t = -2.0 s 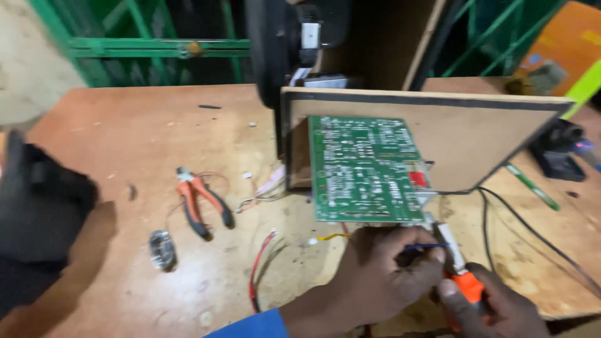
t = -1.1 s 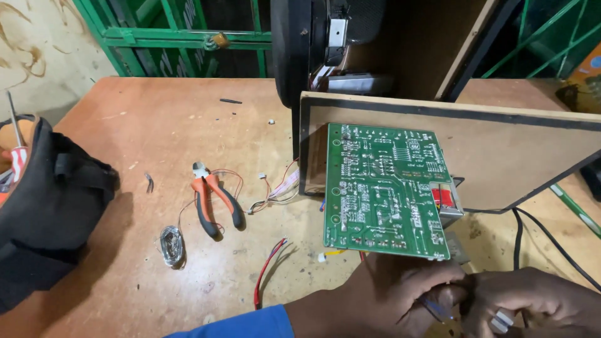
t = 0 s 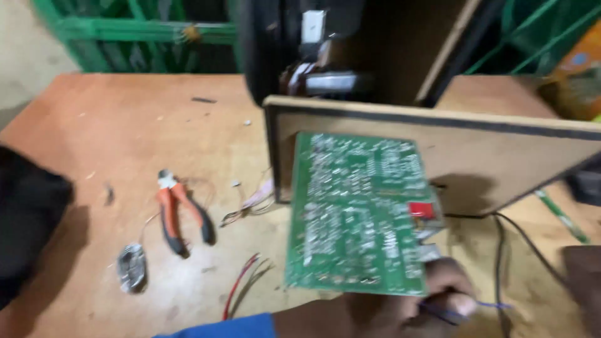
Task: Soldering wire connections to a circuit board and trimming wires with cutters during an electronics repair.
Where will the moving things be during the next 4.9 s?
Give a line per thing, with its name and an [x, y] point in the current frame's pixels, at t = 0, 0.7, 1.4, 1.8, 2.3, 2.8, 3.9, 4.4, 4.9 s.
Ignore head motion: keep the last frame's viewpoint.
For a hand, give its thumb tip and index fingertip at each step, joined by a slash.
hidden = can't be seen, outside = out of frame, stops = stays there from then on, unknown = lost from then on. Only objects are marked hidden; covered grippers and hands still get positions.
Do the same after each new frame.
orange-handled combination pliers: hidden outside [562, 307] [525, 300] [500, 278] [478, 298] [467, 294] outside hidden
thin blue wire: [479, 305] [462, 311] outside outside outside outside outside hidden hidden
thin blue wire: hidden hidden [450, 274] [446, 270] [444, 271] [444, 274] [437, 257] [462, 297] [459, 300]
left hand: [467, 314]/[464, 303] [450, 301]/[446, 304] [468, 313]/[451, 287] [443, 287]/[437, 272] [441, 287]/[434, 274] [446, 290]/[435, 275] [443, 277]/[434, 257] [460, 320]/[450, 314] [457, 320]/[462, 293]

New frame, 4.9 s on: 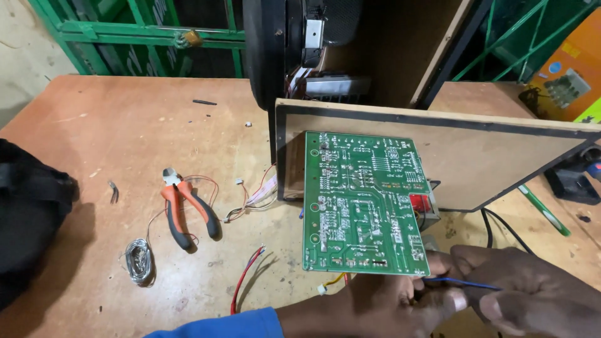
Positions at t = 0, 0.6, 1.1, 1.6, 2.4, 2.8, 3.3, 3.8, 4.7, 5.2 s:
orange-handled combination pliers: hidden hidden hidden [572, 256] [501, 261] [504, 257] [463, 278] [458, 276] hidden hidden
thin blue wire: [460, 282] [464, 283] [463, 288] [457, 271] [449, 246] [453, 257] [441, 253] hidden hidden hidden
left hand: [460, 297]/[462, 276] [465, 292]/[481, 285] [466, 297]/[474, 295] [432, 294]/[432, 292] [438, 264]/[434, 268] [438, 277]/[447, 240] [439, 270]/[431, 256] [434, 268]/[428, 252] [431, 295]/[452, 279] unknown
right hand: [467, 295]/[490, 326] [471, 283]/[486, 278] [453, 284]/[496, 282] [530, 260]/[567, 259] [463, 250]/[460, 243] [465, 257]/[477, 268] [449, 294]/[444, 307] [442, 287]/[437, 286] unknown

